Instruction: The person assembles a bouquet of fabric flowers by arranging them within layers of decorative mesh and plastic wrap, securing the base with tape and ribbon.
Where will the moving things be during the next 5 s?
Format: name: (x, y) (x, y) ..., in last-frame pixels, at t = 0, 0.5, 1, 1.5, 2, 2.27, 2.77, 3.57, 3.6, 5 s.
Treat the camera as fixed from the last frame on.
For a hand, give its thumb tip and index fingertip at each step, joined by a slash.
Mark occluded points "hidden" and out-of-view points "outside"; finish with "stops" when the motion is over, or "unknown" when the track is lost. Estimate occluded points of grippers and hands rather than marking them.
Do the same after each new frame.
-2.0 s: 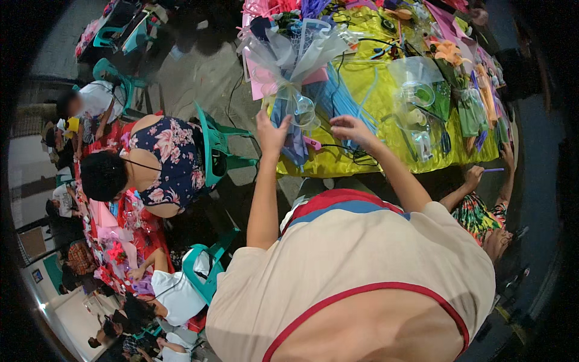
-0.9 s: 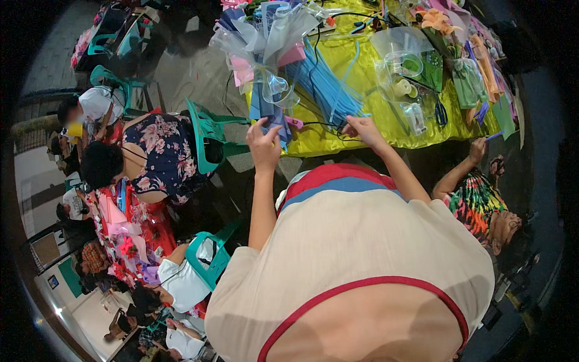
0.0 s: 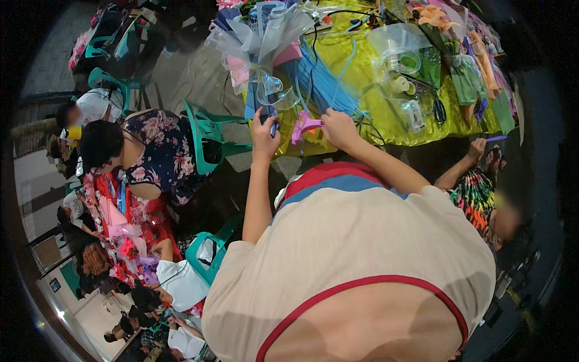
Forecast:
pink hot glue gun: (305, 125) (297, 127) (300, 121) (318, 123) stops
bundle of light blue pipe cleaners: (320, 83) (320, 83) (320, 83) (320, 83) (320, 83) (320, 83) (320, 83) (321, 86) (320, 86) (349, 78)
single light blue pipe cleaner: (340, 75) (340, 75) (340, 75) (340, 75) (344, 69) (343, 63) (342, 67) hidden hidden hidden
left hand: (277, 130)/(276, 118) (252, 145)/(251, 137) (271, 148)/(272, 142) (305, 98)/(302, 98) (296, 98)/(295, 91) (298, 96)/(295, 91) (302, 94)/(296, 99) (304, 93)/(297, 97) (304, 92)/(297, 95) (309, 90)/(299, 79)
right hand: (324, 127)/(327, 123) (315, 133)/(316, 125) (318, 135)/(319, 128) (342, 103)/(343, 110) (327, 96)/(336, 96) (329, 91)/(337, 90) (338, 87)/(344, 81) (310, 76)/(323, 66) (309, 74)/(323, 66) (337, 68)/(349, 69)

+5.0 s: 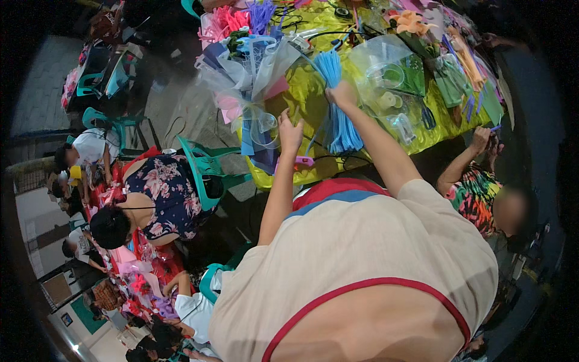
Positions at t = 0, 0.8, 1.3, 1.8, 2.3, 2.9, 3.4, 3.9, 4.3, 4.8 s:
bundle of light blue pipe cleaners: (338, 101) (365, 92) (400, 83) (443, 105) (363, 112) (334, 139) (333, 137) (327, 140) (333, 142) (333, 131)
single light blue pipe cleaner: hidden hidden hidden hidden hidden hidden (348, 65) (350, 91) (362, 120) hidden
left hand: (300, 118)/(290, 108) (325, 76)/(323, 70) (308, 80)/(302, 76) (306, 95)/(302, 86) (361, 126)/(352, 95) (333, 151)/(319, 128) (330, 153)/(319, 132) (339, 146)/(319, 129) (338, 139)/(330, 127) (340, 130)/(336, 118)
right hand: (325, 91)/(337, 90) (348, 76)/(358, 71) (380, 59)/(389, 58) (439, 67)/(442, 66) (336, 92)/(338, 81) (318, 115)/(332, 99) (331, 69)/(334, 60) (347, 93)/(345, 93) (357, 96)/(353, 99) (329, 114)/(328, 110)

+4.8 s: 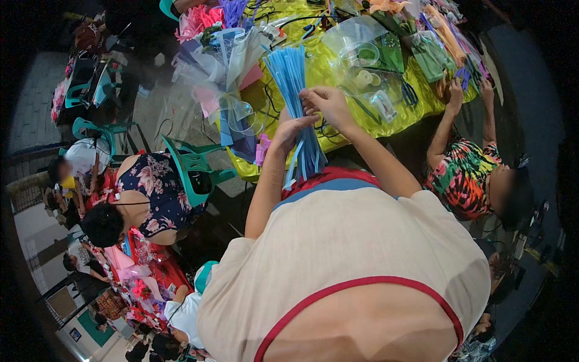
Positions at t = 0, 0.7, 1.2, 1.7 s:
bundle of light blue pipe cleaners: (298, 107) (275, 103) (253, 95) (255, 99)
left hand: (315, 112)/(311, 101) (272, 81)/(273, 81) (235, 70)/(237, 74) (237, 76)/(235, 71)
right hand: (302, 97)/(301, 94) (300, 140)/(293, 116) (327, 103)/(313, 109) (325, 117)/(320, 124)

